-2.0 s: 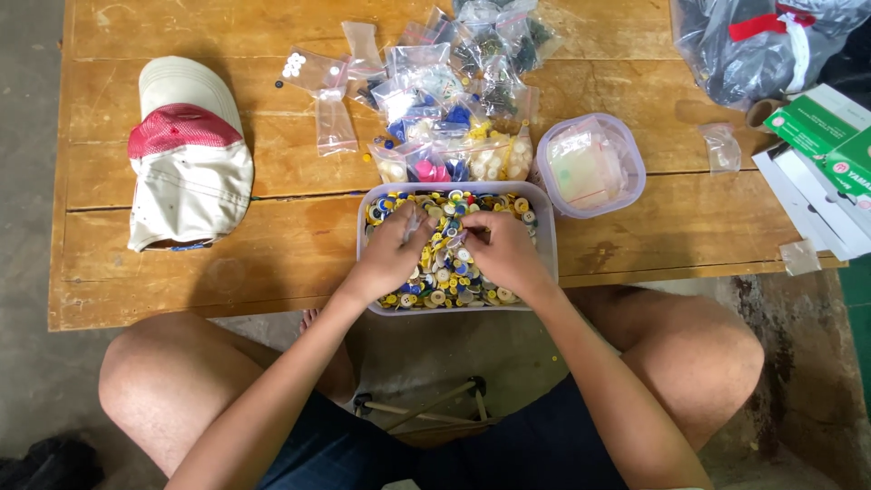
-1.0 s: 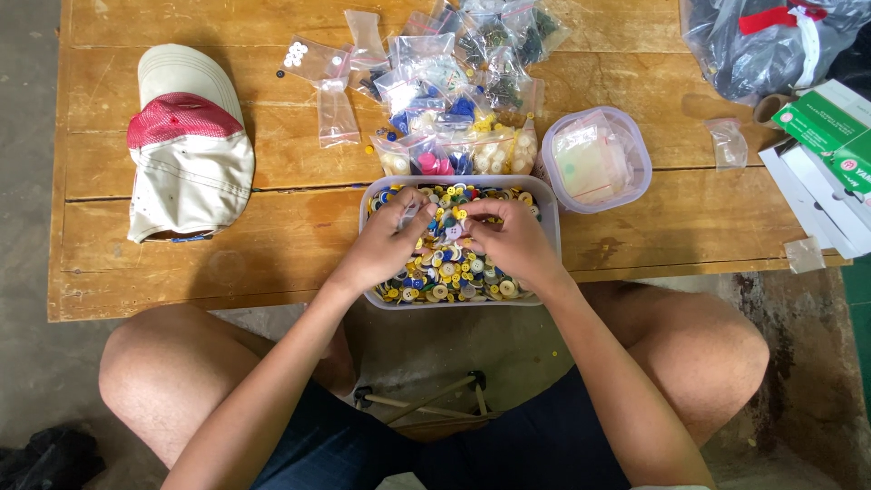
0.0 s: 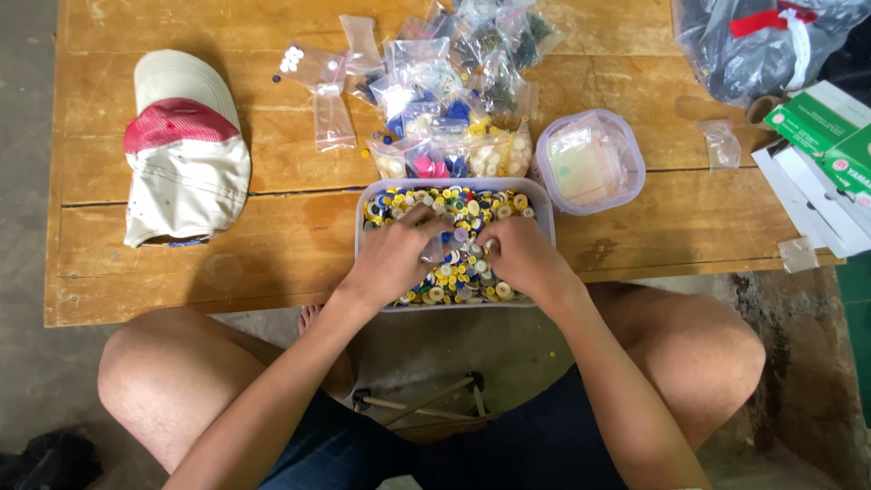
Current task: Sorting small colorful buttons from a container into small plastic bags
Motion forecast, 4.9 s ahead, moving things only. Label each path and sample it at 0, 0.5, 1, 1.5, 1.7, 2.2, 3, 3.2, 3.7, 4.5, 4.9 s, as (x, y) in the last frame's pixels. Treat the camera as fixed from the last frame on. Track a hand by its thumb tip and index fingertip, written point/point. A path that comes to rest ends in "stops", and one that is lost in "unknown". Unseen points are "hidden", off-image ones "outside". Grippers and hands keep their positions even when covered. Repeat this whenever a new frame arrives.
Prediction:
small clear zip bag: (431, 249) (423, 240) (406, 220) (402, 218) (406, 223) (427, 246) (417, 240) (416, 237) (403, 221) (405, 219) (419, 230)
pale translucent button: hidden hidden hidden hidden hidden hidden hidden hidden hidden (456, 216) (432, 230)
left hand: (428, 257)/(451, 229) (447, 245)/(454, 228) (441, 224)/(448, 214) (435, 223)/(438, 211) (421, 228)/(432, 214) (414, 252)/(446, 225) (401, 251)/(424, 226) (402, 249)/(425, 228) (420, 217)/(428, 202) (433, 222)/(437, 206) (439, 243)/(447, 203)
right hand: (488, 247)/(478, 240) (462, 235)/(460, 229) (460, 218)/(458, 207) (471, 216)/(468, 201) (484, 220)/(476, 211) (482, 248)/(481, 238) (466, 210)/(464, 205) (459, 213)/(450, 208) (451, 217)/(444, 212) (463, 222)/(461, 210) (445, 229)/(431, 218)

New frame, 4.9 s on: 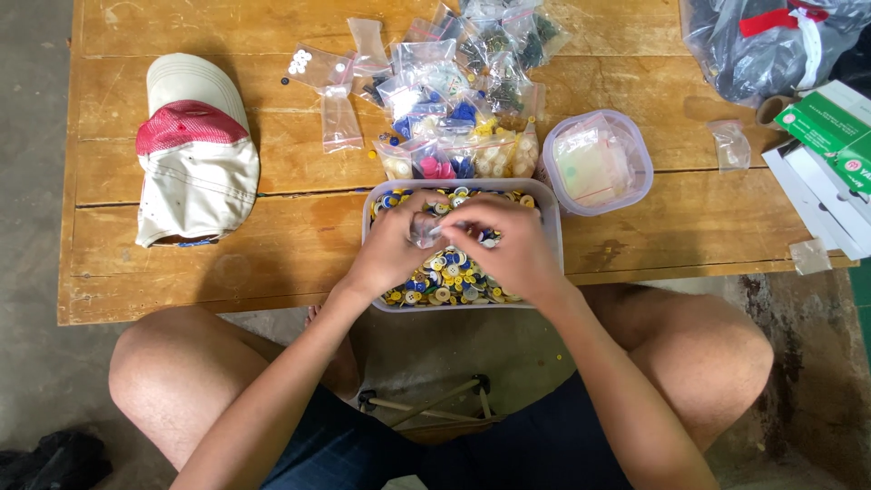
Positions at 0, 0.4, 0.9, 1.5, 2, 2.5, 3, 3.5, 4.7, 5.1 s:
small clear zip bag: (425, 230) (424, 234) (408, 191) (407, 198) (421, 209) (394, 194) (403, 199) (422, 217) (390, 186) (384, 189)
left hand: (444, 243)/(453, 204) (453, 246)/(456, 211) (425, 199)/(427, 189) (428, 212)/(415, 196) (442, 222)/(432, 198) (418, 194)/(410, 172) (422, 206)/(420, 182) (441, 229)/(446, 197) (386, 172)/(402, 159) (369, 164)/(398, 157)
right hand: (451, 229)/(437, 218) (439, 238)/(428, 216) (462, 203)/(455, 195) (456, 218)/(449, 214) (462, 194)/(452, 183) (435, 232)/(438, 216) (451, 203)/(454, 205) (445, 208)/(441, 206) (470, 211)/(479, 206) (456, 214)/(456, 211)

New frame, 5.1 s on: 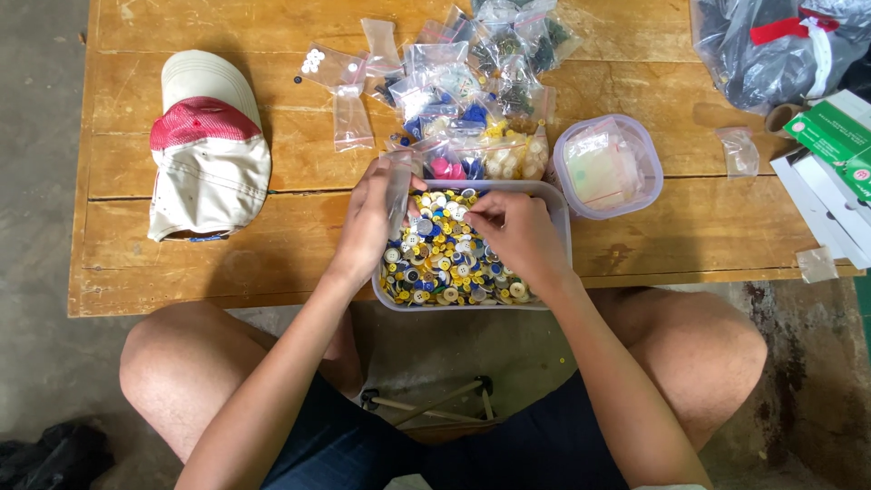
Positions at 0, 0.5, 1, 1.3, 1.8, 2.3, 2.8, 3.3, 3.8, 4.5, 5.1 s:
left hand: (385, 164)/(412, 158) (371, 165)/(413, 157) (401, 170)/(422, 156) (392, 166)/(418, 157) (394, 168)/(419, 162) (402, 170)/(425, 167) (404, 171)/(425, 166) (392, 167)/(419, 162) (383, 162)/(413, 160) (387, 162)/(417, 162) (407, 168)/(419, 159)
right hand: (468, 215)/(468, 212) (473, 213)/(473, 208) (485, 214)/(480, 217) (468, 218)/(451, 210) (472, 235)/(461, 237) (487, 226)/(487, 226) (456, 257)/(454, 248) (460, 233)/(459, 218) (424, 244)/(416, 235) (465, 223)/(451, 224) (437, 239)/(430, 236)

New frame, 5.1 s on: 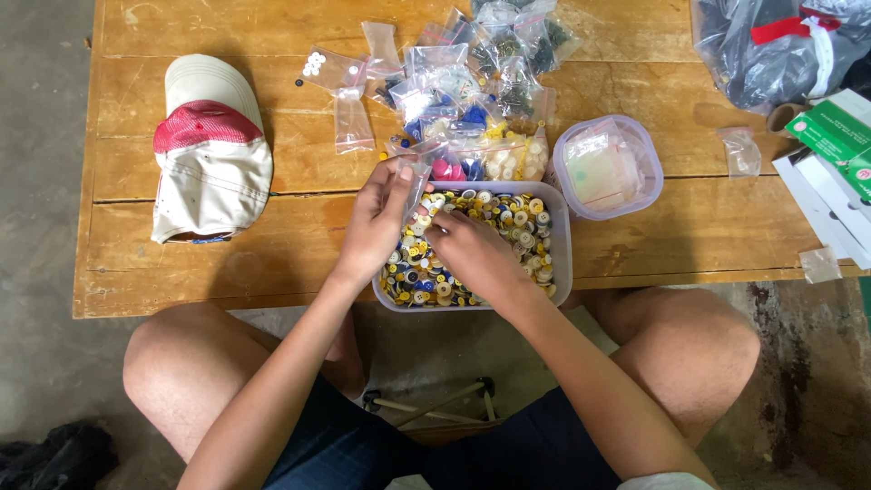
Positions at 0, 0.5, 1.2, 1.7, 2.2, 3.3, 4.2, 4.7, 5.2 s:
small clear zip bag: (414, 189) (417, 191) (436, 207) (424, 198) (405, 193) (403, 192) (407, 194) (417, 194) (428, 210)
left hand: (407, 171)/(420, 161) (436, 193)/(425, 167) (456, 218)/(451, 180) (416, 177)/(436, 170) (412, 179)/(426, 173) (396, 169)/(420, 173) (403, 172)/(424, 172) (422, 189)/(433, 183) (446, 211)/(442, 204)
right hand: (438, 241)/(432, 238) (466, 203)/(456, 196) (470, 210)/(443, 186) (472, 219)/(459, 204) (455, 249)/(448, 244) (468, 213)/(461, 200) (457, 239)/(442, 234) (479, 228)/(473, 222) (506, 221)/(503, 218)

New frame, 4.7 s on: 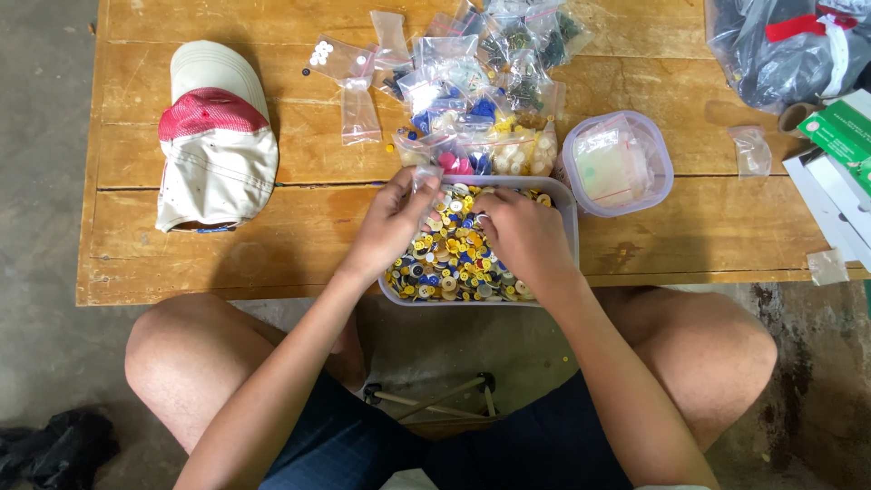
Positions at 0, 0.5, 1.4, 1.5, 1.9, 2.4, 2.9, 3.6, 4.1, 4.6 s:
small clear zip bag: (425, 186) (435, 203) (449, 224) (449, 224) (447, 215) (444, 213) (441, 208) (461, 235) (457, 240) (453, 243)
left hand: (430, 181)/(441, 176) (454, 204)/(450, 197) (467, 226)/(466, 208) (466, 228)/(467, 209) (466, 222)/(476, 212) (465, 225)/(475, 218) (468, 212)/(470, 204) (467, 209)/(469, 232) (461, 205)/(470, 233) (458, 197)/(471, 227)
right hand: (486, 222)/(480, 216) (513, 215)/(511, 212) (501, 237)/(504, 223) (500, 236)/(504, 224) (485, 221)/(487, 213) (480, 214)/(476, 203) (487, 208)/(479, 193) (467, 226)/(471, 216) (473, 220)/(462, 216) (465, 230)/(449, 218)

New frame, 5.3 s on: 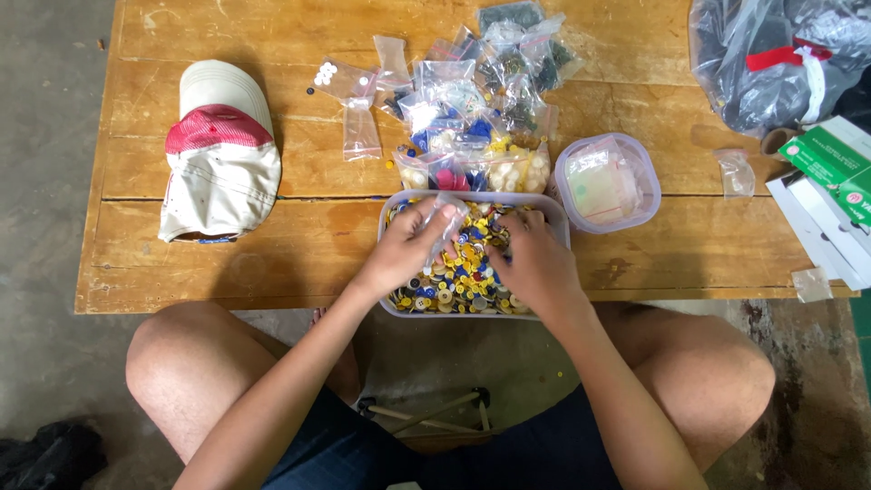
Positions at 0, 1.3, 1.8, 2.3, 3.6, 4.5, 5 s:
small clear zip bag: (444, 223) (428, 218) (430, 209) (435, 211) (435, 226) (433, 223) (440, 225)
left hand: (450, 213)/(463, 208) (441, 203)/(449, 185) (421, 178)/(445, 183) (419, 184)/(450, 185) (452, 209)/(452, 191) (450, 205)/(451, 191) (460, 233)/(459, 220)
right hand: (487, 245)/(503, 223) (491, 223)/(481, 215) (504, 236)/(485, 220) (496, 235)/(503, 216) (488, 239)/(486, 234) (487, 232)/(490, 227) (492, 232)/(489, 225)

